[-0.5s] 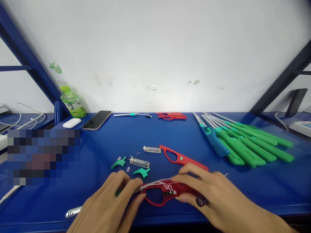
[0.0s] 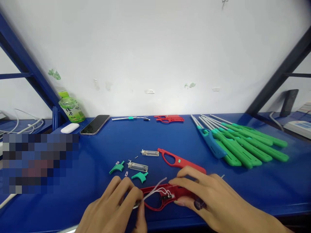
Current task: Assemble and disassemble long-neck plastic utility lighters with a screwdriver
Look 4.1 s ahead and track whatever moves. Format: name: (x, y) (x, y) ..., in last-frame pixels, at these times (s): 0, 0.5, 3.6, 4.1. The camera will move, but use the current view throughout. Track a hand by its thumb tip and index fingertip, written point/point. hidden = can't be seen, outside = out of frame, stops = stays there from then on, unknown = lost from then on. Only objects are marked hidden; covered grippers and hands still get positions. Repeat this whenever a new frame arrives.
dark-handled screwdriver: (202, 201) (210, 203) hidden hidden
red lighter body shell: (169, 195) (172, 190) (173, 129) (173, 129)
metal lighter neck with green collar and wires: (109, 193) (100, 184) hidden (131, 118)
right hand: (178, 198)/(168, 189) (188, 195)/(179, 184) (199, 129)/(200, 123) (194, 131)/(195, 126)

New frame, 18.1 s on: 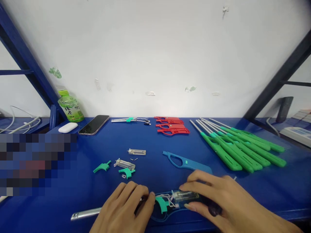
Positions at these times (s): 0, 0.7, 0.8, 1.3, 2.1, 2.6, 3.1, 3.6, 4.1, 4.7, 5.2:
dark-handled screwdriver: (216, 206) (212, 206) (212, 206) (216, 209) (228, 218) (236, 214) (217, 218) (205, 164) (172, 169) (208, 207) (212, 211)
green lighter trigger: (161, 204) (143, 190) (126, 182) (118, 180) stops
clear fuel tank: (185, 195) (185, 194) (184, 195) (185, 191) (191, 198) (197, 190) (177, 195) (181, 155) (155, 169) (148, 168) (148, 168)
metal lighter neck with green collar and wires: hidden (121, 203) (122, 205) (123, 204) (121, 204) (121, 204) (120, 204) (122, 205) (122, 205) (127, 202) (130, 198)
right hand: (188, 202)/(177, 190) (188, 195)/(180, 195) (188, 195)/(180, 194) (189, 195)/(182, 190) (198, 202)/(189, 196) (205, 195)/(196, 187) (188, 198)/(177, 191) (184, 158)/(179, 154) (158, 168)/(154, 167) (185, 211)/(183, 199) (186, 208)/(181, 192)

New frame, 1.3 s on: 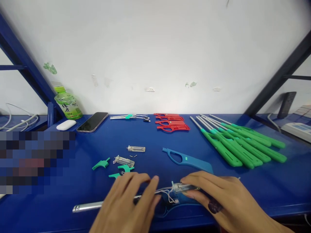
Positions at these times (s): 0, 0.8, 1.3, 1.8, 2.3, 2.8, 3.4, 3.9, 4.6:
dark-handled screwdriver: (215, 205) (227, 214) (235, 210) (216, 215) (205, 160) (172, 166) (207, 203) (211, 206) (219, 170)
blue lighter body: (178, 203) (182, 203) (176, 201) (176, 201) (176, 201) (176, 201) (174, 197) (177, 198) (188, 166)
blue lighter cover with sticker: (188, 161) (188, 161) (188, 161) (188, 161) (188, 161) (188, 161) (188, 161) (188, 161) (186, 153)
clear fuel tank: (185, 188) (191, 194) (197, 186) (177, 192) (180, 152) (154, 165) (148, 165) stops
metal lighter neck with green collar and wires: (122, 201) (120, 201) (121, 201) (119, 201) (121, 201) (121, 201) (126, 198) (128, 196) (128, 117)
left hand: (146, 196)/(156, 180) (154, 192)/(169, 192) (162, 192)/(171, 176) (149, 191)/(164, 194) (112, 161)/(113, 163) (116, 176)/(120, 171) (128, 206)/(134, 186) (142, 189)/(151, 189) (133, 121)/(131, 116)
right hand: (188, 191)/(181, 186) (198, 198)/(188, 192) (205, 191)/(195, 183) (188, 195)/(176, 188) (184, 154)/(178, 151) (157, 165)/(154, 164) (184, 206)/(182, 195) (185, 204)/(181, 188) (202, 169)/(197, 161)

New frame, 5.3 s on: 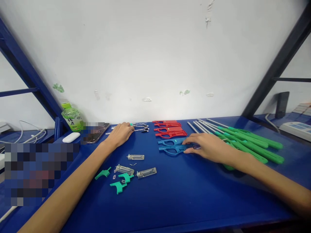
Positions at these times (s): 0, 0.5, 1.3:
right hand: (185, 150)/(182, 145) (182, 148)/(181, 142) (198, 139)/(200, 133)

